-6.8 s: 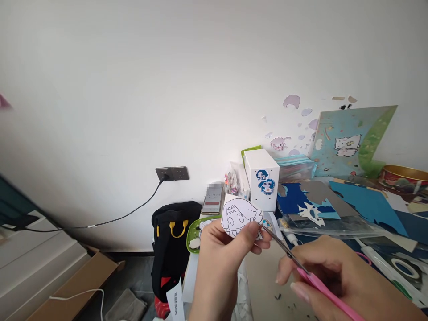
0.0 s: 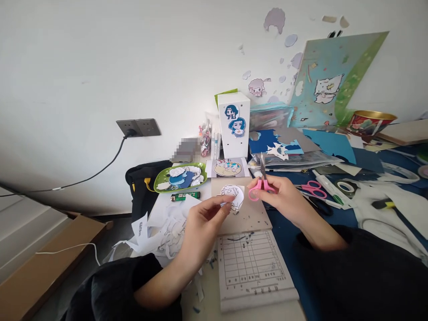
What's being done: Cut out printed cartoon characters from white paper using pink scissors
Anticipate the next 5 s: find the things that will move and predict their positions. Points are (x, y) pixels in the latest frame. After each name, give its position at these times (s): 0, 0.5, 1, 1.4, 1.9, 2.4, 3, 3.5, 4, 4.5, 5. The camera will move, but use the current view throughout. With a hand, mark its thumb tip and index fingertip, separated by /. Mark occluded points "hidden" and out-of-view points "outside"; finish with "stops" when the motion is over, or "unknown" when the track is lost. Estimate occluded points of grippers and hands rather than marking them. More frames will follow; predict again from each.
white paper cartoon character cutout: (231, 198) (228, 195) (241, 203) (234, 195) (242, 201) (250, 208) (250, 210) (247, 206) (247, 205) (248, 207) (245, 205)
pink-handled scissors: (261, 182) (262, 190) (259, 196) (278, 197) (281, 235) (284, 237) (287, 239) (285, 240) (284, 238) (286, 240) (287, 242)
left hand: (232, 202)/(236, 198) (226, 200)/(231, 196) (238, 210)/(244, 204) (228, 202)/(235, 192) (242, 221)/(244, 197) (247, 227)/(252, 205) (248, 226)/(253, 207) (246, 225)/(251, 203) (245, 225)/(251, 204) (247, 226)/(253, 204) (245, 229)/(249, 204)
right hand: (251, 191)/(249, 191) (261, 191)/(246, 194) (242, 203)/(248, 201) (262, 205)/(268, 211) (285, 270)/(278, 261) (281, 271)/(279, 263) (280, 269)/(280, 267) (281, 273)/(277, 267) (284, 277)/(274, 271) (276, 270)/(271, 276) (283, 267)/(271, 270)

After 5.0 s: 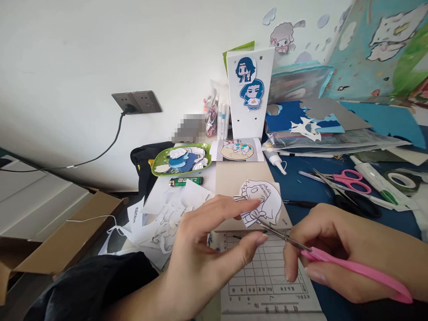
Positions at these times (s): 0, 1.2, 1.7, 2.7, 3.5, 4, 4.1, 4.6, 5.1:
white paper cartoon character cutout: (260, 203) (258, 201) (257, 204) (258, 206) (259, 205) (254, 202) (254, 202) (245, 195) (245, 198)
pink-handled scissors: (317, 254) (319, 254) (322, 256) (319, 258) (320, 257) (314, 252) (314, 252) (313, 255) (303, 208)
left hand: (258, 237)/(267, 205) (247, 219)/(266, 210) (250, 218)/(261, 203) (251, 220)/(262, 205) (253, 225)/(263, 207) (252, 221)/(260, 203) (252, 221)/(259, 203) (242, 211)/(249, 196) (241, 211)/(247, 212)
right hand: (309, 289)/(290, 289) (302, 294)/(291, 297) (307, 301)/(294, 304) (304, 291)/(290, 293) (301, 302)/(294, 303) (294, 285)/(289, 294) (293, 283)/(290, 292) (302, 295)/(289, 297) (273, 216)/(274, 225)

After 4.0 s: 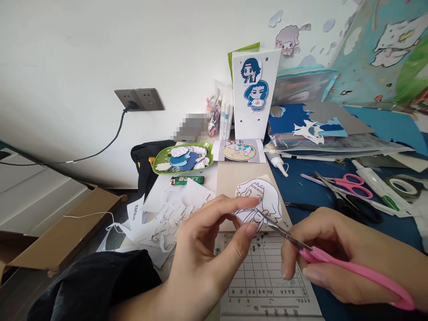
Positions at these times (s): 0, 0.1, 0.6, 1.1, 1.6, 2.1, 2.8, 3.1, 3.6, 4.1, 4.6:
white paper cartoon character cutout: (258, 203) (258, 203) (249, 196) (248, 198) (259, 206) (242, 196) stops
pink-handled scissors: (317, 255) (316, 255) (316, 258) (307, 211) (294, 219) (295, 225) (299, 253) (301, 256) (300, 255) stops
left hand: (256, 222)/(264, 204) (256, 222)/(264, 204) (246, 212)/(253, 197) (244, 212)/(251, 212) (268, 221)/(272, 249) (251, 205)/(255, 224) (249, 203)/(252, 221) (251, 204)/(252, 223) (252, 207)/(256, 226) stops
right hand: (296, 288)/(290, 297) (295, 286)/(292, 295) (304, 298)/(290, 300) (276, 217)/(276, 226) (262, 222)/(264, 228) (299, 253)/(278, 216) (311, 277)/(271, 249) (313, 280)/(273, 251) (303, 280)/(271, 253) (306, 293)/(275, 259) (302, 286)/(271, 252)

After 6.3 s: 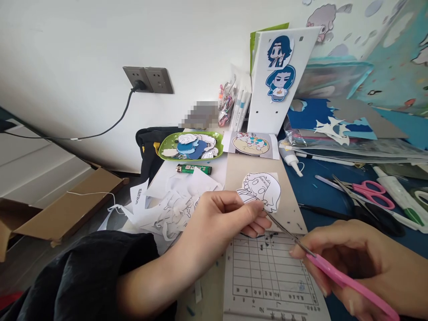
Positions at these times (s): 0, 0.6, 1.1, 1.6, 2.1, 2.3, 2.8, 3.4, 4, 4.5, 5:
white paper cartoon character cutout: (261, 193) (266, 197) (272, 203) (272, 205) (271, 206) (272, 203) (273, 205) (262, 196) (257, 191) (264, 197) (264, 200)
pink-handled scissors: (317, 259) (335, 273) (337, 277) (335, 278) (331, 276) (343, 276) (343, 238) (341, 203) (364, 263) (333, 257) (328, 257)
left hand: (269, 202)/(275, 224) (275, 207)/(278, 229) (280, 217)/(283, 239) (279, 219)/(284, 239) (279, 220)/(283, 239) (277, 217)/(282, 236) (279, 223)/(286, 241) (274, 214)/(279, 228) (271, 207)/(275, 220) (273, 212)/(281, 231) (272, 212)/(286, 235)
right hand: (317, 302)/(287, 265) (315, 303)/(316, 310) (310, 303)/(313, 315) (311, 299)/outside (310, 286)/(312, 312) (314, 289)/(329, 305) (309, 238)/(307, 247) (308, 204)/(307, 212) (359, 318)/(340, 291) (322, 280)/(315, 292) (313, 275)/(308, 290)

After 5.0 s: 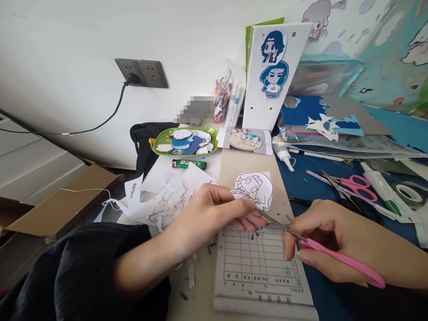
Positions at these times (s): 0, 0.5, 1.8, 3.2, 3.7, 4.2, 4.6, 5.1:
white paper cartoon character cutout: (253, 192) (252, 191) (270, 197) (251, 185) stops
pink-handled scissors: (312, 244) (310, 244) (313, 199) (310, 250) (308, 250) (307, 248) stops
left hand: (260, 203)/(273, 223) (258, 203)/(270, 222) (264, 230)/(264, 232) (257, 197)/(262, 221) stops
right hand: (298, 261)/(292, 274) (294, 256)/(293, 268) (287, 195)/(297, 211) (292, 271)/(290, 283) (290, 272)/(288, 280) (286, 269)/(285, 276) (292, 273)/(287, 277) (287, 258)/(281, 266)

